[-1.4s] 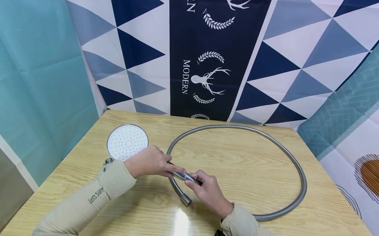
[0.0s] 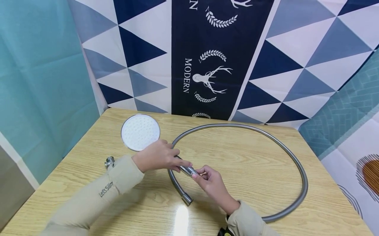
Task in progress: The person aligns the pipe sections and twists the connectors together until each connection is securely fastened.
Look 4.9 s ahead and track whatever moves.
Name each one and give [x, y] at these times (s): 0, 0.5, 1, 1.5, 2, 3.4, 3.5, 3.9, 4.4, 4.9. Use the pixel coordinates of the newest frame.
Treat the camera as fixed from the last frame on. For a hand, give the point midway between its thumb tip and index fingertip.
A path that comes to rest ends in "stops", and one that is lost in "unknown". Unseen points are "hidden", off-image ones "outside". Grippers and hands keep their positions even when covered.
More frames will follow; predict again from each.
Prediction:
handheld shower head with white face: [143, 136] [171, 129] [181, 131] [186, 137] [193, 146] [191, 149] stops
gray flexible shower hose: [284, 147] [286, 149] [289, 149] [291, 150] [294, 151] stops
left hand: [192, 169] [207, 164] [213, 163] [219, 163] [221, 167] [220, 178] [220, 176] [210, 170] [184, 162] [155, 149]
right hand: [200, 176] [214, 174] [221, 173] [228, 176] [235, 182] [234, 192] [233, 190] [228, 174] [213, 178] [200, 181]

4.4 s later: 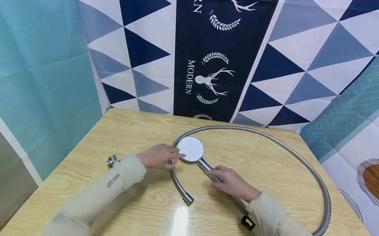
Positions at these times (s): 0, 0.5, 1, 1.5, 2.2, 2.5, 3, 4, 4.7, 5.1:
small metal angle valve: [112, 161] [112, 161] [112, 161] [112, 161] [118, 161] [119, 160] [118, 159] [130, 156] [148, 133] [151, 131]
left hand: [186, 162] [157, 149] [130, 150] [117, 157] [125, 163] [127, 164] [124, 165] [139, 159] [157, 136] [161, 135]
right hand: [214, 178] [201, 182] [191, 189] [189, 191] [186, 198] [182, 199] [176, 189] [174, 155] [170, 149] [164, 146]

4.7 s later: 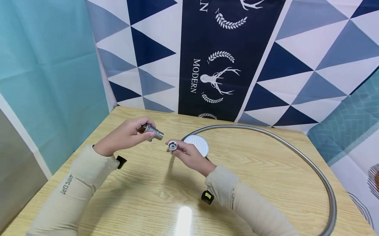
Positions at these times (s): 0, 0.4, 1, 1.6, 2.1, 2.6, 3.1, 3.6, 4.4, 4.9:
small metal angle valve: [153, 132] [156, 129] [148, 133] [151, 143] [154, 146] [154, 147] [151, 149] stops
left hand: [161, 135] [165, 133] [157, 135] [158, 143] [162, 146] [163, 149] [161, 151] stops
right hand: [174, 148] [168, 145] [169, 153] [167, 158] [170, 159] [169, 159] [165, 157] stops

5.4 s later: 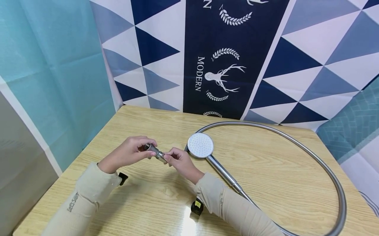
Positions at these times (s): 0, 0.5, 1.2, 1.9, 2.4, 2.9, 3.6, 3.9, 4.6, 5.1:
gray flexible shower hose: [310, 151] [310, 151] [310, 151] [313, 151] [313, 150] [313, 151] [310, 152] [312, 149] [322, 151] [322, 152]
small metal angle valve: [153, 149] [153, 149] [153, 147] [157, 148] [156, 148] [155, 148] [144, 130] [155, 128] [171, 138] [171, 140]
left hand: [162, 152] [162, 151] [162, 150] [165, 150] [164, 150] [164, 150] [156, 133] [165, 131] [181, 139] [181, 142]
right hand: [171, 157] [169, 158] [168, 157] [170, 157] [170, 157] [169, 157] [164, 134] [174, 131] [190, 145] [191, 149]

